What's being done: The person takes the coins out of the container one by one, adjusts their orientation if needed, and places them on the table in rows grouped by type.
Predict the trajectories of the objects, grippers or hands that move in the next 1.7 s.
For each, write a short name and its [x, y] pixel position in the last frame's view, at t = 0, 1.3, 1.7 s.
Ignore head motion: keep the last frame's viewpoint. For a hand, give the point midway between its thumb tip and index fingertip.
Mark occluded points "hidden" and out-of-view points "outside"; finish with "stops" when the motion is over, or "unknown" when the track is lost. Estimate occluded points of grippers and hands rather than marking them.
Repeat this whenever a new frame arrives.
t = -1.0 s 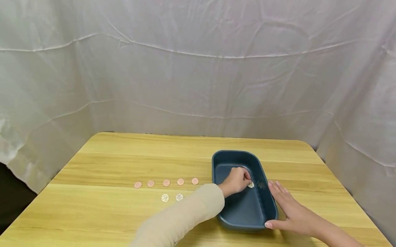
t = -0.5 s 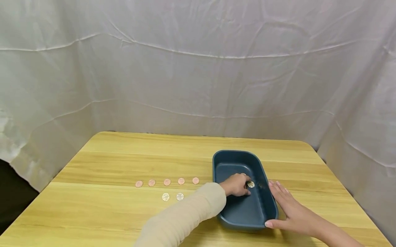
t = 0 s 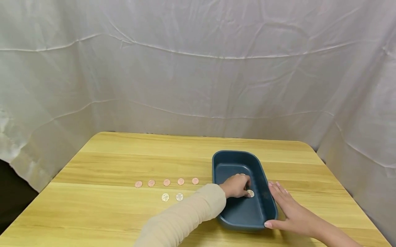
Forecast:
gold coin: [250, 193] [249, 188] [242, 188]
left hand: [251, 192] [248, 185] [241, 186]

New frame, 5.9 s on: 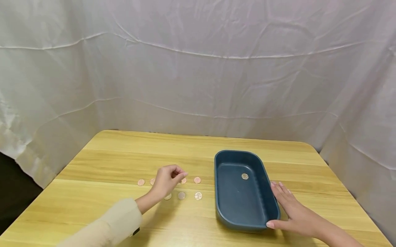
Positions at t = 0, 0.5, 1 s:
left hand: [187, 175] [209, 167] [231, 163]

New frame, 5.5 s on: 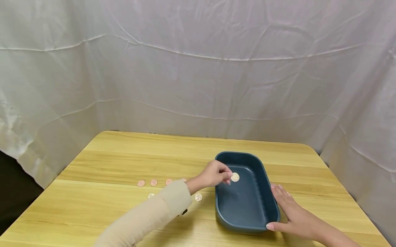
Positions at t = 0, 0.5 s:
gold coin: [235, 177] [222, 173]
left hand: [233, 176] [220, 173]

